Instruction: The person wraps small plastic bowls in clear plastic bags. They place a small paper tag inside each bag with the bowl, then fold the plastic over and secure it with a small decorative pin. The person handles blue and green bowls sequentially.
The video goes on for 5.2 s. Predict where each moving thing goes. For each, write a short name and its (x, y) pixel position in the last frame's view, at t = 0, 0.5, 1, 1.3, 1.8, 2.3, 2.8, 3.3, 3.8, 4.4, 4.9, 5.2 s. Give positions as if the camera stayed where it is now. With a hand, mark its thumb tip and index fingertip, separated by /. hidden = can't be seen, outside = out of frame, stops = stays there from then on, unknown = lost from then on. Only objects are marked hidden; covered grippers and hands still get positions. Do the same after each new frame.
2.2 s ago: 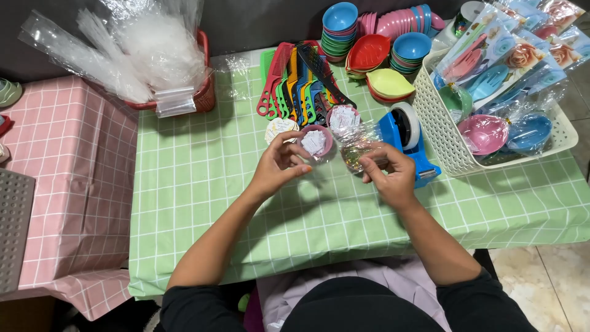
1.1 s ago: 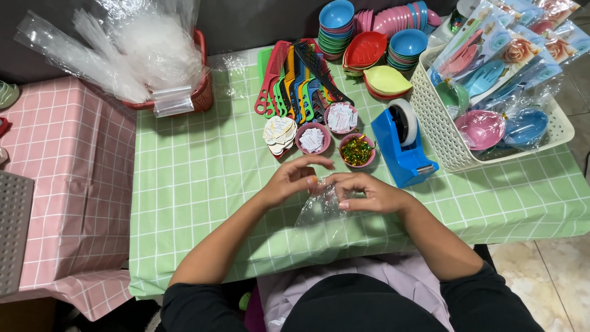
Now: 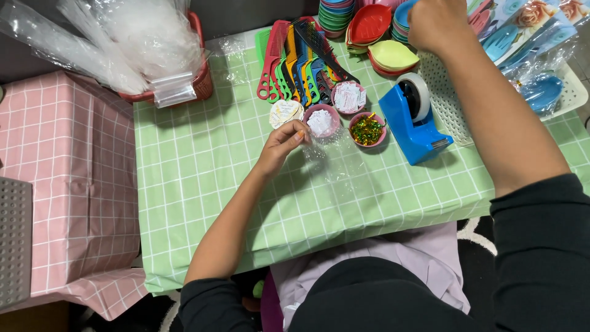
clear plastic bag: (337, 166) (335, 170) (331, 166) (331, 168) (316, 169) (301, 155) stops
small blue plastic bowl: (406, 14) (389, 16) (368, 19) (353, 22) (287, 79) (288, 95) (283, 99) (278, 97) (288, 113) stops
left hand: (304, 135)/(308, 142) (298, 132)/(305, 140) (290, 128)/(297, 131) (287, 125)/(292, 128) (284, 124)/(292, 127) (271, 117)/(272, 114) (272, 114)/(268, 115) (262, 110)/(258, 110) (270, 116)/(268, 96) (271, 115)/(274, 99) stops

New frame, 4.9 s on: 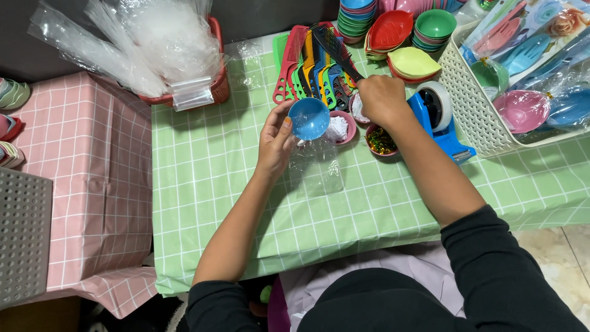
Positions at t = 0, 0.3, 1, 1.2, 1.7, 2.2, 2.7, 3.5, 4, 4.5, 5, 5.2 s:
clear plastic bag: (315, 160) (315, 159) (315, 159) (314, 160) (314, 159) (315, 161) (314, 162) (313, 161) (309, 157) (314, 163) (331, 163) (338, 153)
small blue plastic bowl: (308, 119) (309, 119) (309, 119) (308, 120) (308, 119) (308, 119) (309, 122) (303, 123) (297, 114) (305, 122) (325, 131) (336, 123)
small white paper tag: hidden hidden hidden hidden hidden (342, 101) (302, 105) (299, 117) (297, 115) (305, 123) (326, 130) (338, 123)
left hand: (287, 118)/(290, 102) (288, 118)/(291, 103) (291, 120)/(293, 105) (288, 118)/(292, 104) (288, 118)/(292, 104) (288, 119)/(292, 104) (290, 120)/(293, 105) (286, 118)/(288, 104) (276, 116)/(280, 101) (283, 122)/(290, 107) (302, 125)/(308, 118) (313, 112)/(318, 112)
right hand: (367, 112)/(368, 97) (366, 103)/(371, 95) (364, 96)/(357, 84) (339, 124)/(335, 117) (347, 123)/(342, 122) (349, 95)/(340, 93) (305, 101)/(281, 87) (302, 105)/(293, 107) (313, 122)/(289, 88) (310, 120)/(304, 96) (343, 121)/(334, 107) (356, 113)/(347, 101)

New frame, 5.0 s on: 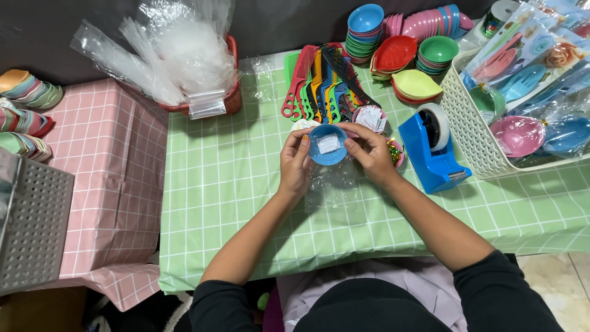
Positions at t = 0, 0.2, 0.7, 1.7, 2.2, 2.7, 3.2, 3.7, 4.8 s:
clear plastic bag: (332, 175) (339, 166) (350, 160) (341, 159) (339, 160) (338, 160) (341, 150) (352, 140) (347, 132)
small blue plastic bowl: (327, 145) (339, 138) (344, 138) (339, 157) (337, 169) (336, 175) (340, 162) (350, 152) (344, 145)
small white paper tag: (328, 144) (341, 138) (346, 136) (338, 157) (335, 166) (335, 172) (338, 160) (345, 152) (341, 145)
left hand: (307, 138)/(313, 131) (318, 127)/(322, 127) (325, 126)/(323, 126) (324, 120)/(323, 122) (331, 123)/(328, 126) (333, 124)/(329, 127) (333, 123)/(330, 125) (345, 132)/(351, 117) (341, 128)/(346, 116)
right hand: (344, 136)/(337, 123) (356, 130)/(349, 119) (364, 124)/(355, 119) (354, 135)/(354, 135) (344, 148)/(361, 148) (347, 144)/(362, 148) (341, 148)/(352, 142) (357, 133)/(370, 128) (386, 120)/(383, 93)

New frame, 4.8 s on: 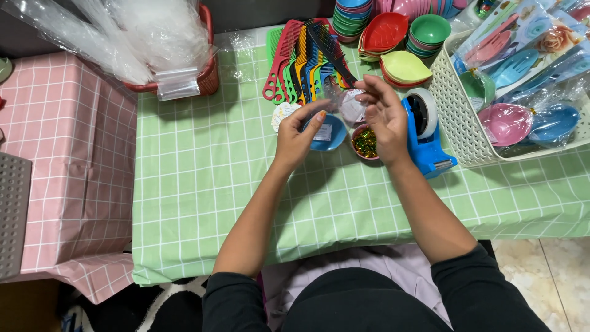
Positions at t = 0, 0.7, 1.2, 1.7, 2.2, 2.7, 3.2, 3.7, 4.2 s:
clear plastic bag: (329, 118) (331, 119) (333, 121) (331, 127) (331, 132) (331, 132) stops
small blue plastic bowl: (325, 133) (330, 133) (333, 134) (332, 138) (333, 143) (333, 144) stops
small white paper tag: (323, 133) (328, 135) (331, 137) (330, 139) (333, 142) (330, 144) stops
left hand: (323, 114)/(329, 101) (316, 110)/(321, 112) (313, 108)/(316, 110) (329, 115)/(327, 109) (340, 123)/(330, 111) (332, 119)/(330, 114) (337, 123)/(337, 120) (333, 121)/(333, 114) (331, 120)/(332, 116)
right hand: (370, 107)/(368, 77) (349, 108)/(338, 105) (351, 105)/(339, 106) (346, 111)/(335, 107) (349, 113)/(334, 111) (347, 114)/(331, 112) (344, 121)/(332, 124) stops

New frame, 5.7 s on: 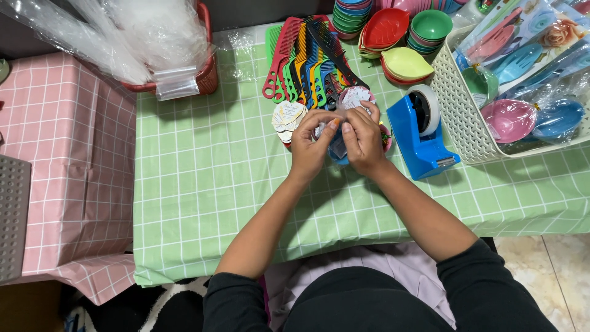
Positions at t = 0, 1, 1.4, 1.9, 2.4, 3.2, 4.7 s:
left hand: (337, 121)/(341, 117) (339, 120)/(337, 120) (339, 122)/(340, 116) (333, 118)/(333, 112) (331, 117)/(332, 113) (349, 132)/(349, 110) (329, 134)/(336, 135)
right hand: (346, 122)/(337, 123) (351, 116)/(345, 125) (345, 121)/(339, 124) (341, 121)/(338, 126) (333, 128)/(333, 130) (343, 120)/(330, 116) (365, 116)/(364, 111)

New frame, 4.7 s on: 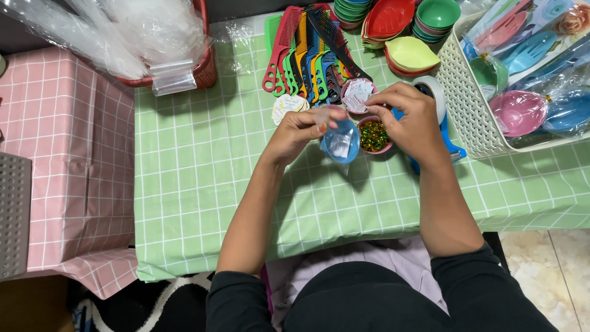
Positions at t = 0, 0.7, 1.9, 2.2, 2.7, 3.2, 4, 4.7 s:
clear plastic bag: (337, 135) (334, 124) (339, 132) (344, 134) (349, 137) (345, 137) (346, 147) (338, 159)
small blue plastic bowl: (340, 141) (337, 128) (342, 136) (348, 137) (353, 142) (348, 145) (349, 154) (337, 165)
small white paper tag: (340, 146) (338, 135) (342, 144) (348, 145) (354, 149) (351, 150) (349, 159) (339, 165)
small gold twist-tie pin: hidden hidden (378, 125) (358, 119) (358, 114) (341, 122) (340, 132) (337, 152)
left hand: (330, 128)/(337, 129) (322, 114)/(329, 118) (335, 123)/(341, 119) (340, 121)/(345, 114) (345, 124)/(349, 119) (340, 121)/(346, 118) (343, 133)/(343, 109) (341, 150)/(334, 126)
right hand: (367, 108)/(366, 104) (394, 138)/(394, 136) (385, 125)/(382, 124) (366, 113)/(357, 118) (365, 106)/(358, 109) (351, 118)/(345, 127) (338, 130)/(347, 119) (336, 149)/(336, 138)

